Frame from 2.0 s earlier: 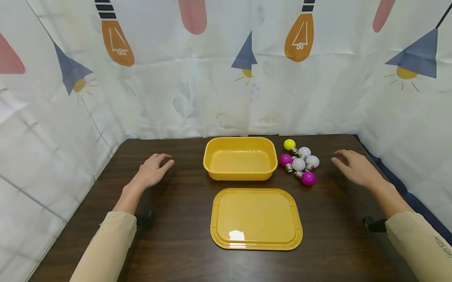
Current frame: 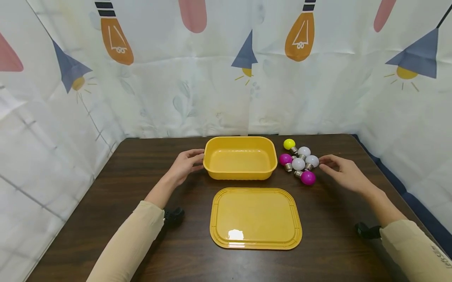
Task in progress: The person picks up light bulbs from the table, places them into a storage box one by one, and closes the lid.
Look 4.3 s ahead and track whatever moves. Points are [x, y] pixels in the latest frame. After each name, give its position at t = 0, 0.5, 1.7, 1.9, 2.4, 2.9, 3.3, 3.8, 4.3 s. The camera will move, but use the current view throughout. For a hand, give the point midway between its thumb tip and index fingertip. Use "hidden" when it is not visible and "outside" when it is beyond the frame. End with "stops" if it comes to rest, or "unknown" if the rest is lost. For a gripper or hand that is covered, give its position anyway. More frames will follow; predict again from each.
magenta light bulb: [307, 178] [307, 178] [306, 176] [305, 176] [306, 177] [306, 178] [307, 175] [306, 171] [303, 166]
right hand: [315, 164] [311, 168] [303, 176] [302, 176] [302, 177] [303, 178] [305, 175] [303, 171] [302, 165]

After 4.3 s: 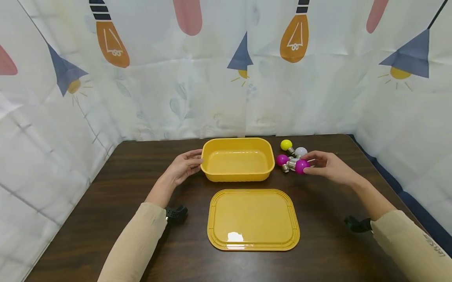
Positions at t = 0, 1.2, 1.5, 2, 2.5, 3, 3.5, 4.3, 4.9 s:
magenta light bulb: [299, 166] [285, 153] [281, 151] [274, 150] [268, 150] [259, 148] [253, 147] [249, 147] [243, 147]
right hand: [299, 166] [283, 152] [279, 151] [271, 149] [265, 149] [256, 147] [249, 147] [245, 146] [238, 146]

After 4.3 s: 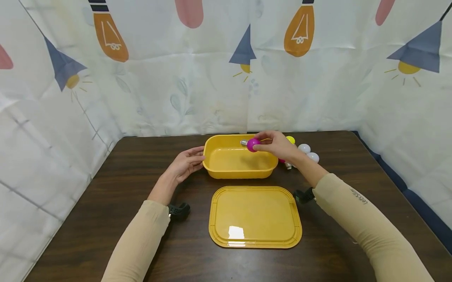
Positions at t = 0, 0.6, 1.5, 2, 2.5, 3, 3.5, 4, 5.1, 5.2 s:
magenta light bulb: [251, 144] [245, 144] [239, 143] [235, 144] [233, 144] [228, 146] [224, 149] [223, 151] [222, 154] [222, 155]
right hand: [247, 143] [241, 143] [233, 142] [230, 143] [228, 143] [222, 145] [218, 148] [217, 150] stops

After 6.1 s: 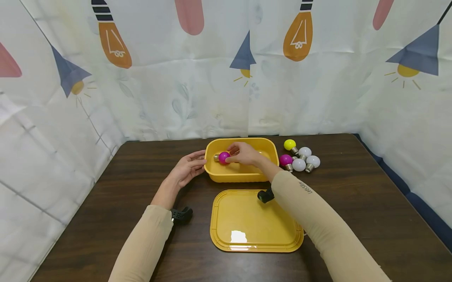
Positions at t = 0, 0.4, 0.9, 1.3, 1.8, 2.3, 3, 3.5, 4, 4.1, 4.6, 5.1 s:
right hand: [219, 156] [222, 154] [230, 152] [235, 148] [241, 145] [249, 142] [266, 135] [276, 136] [285, 143] [288, 144] [300, 146] [311, 147]

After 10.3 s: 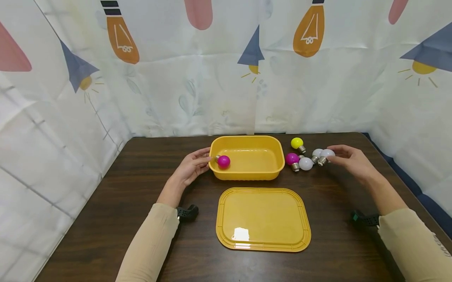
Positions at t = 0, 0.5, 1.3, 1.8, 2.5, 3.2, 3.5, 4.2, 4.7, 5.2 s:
white light bulb: [326, 156] [323, 152] [313, 146] [303, 144] [293, 139] [285, 140] [282, 140] [276, 141] [269, 143] [264, 144]
right hand: [323, 153] [320, 148] [309, 143] [300, 139] [290, 136] [281, 137] [277, 138] [270, 139] [264, 140] [258, 141]

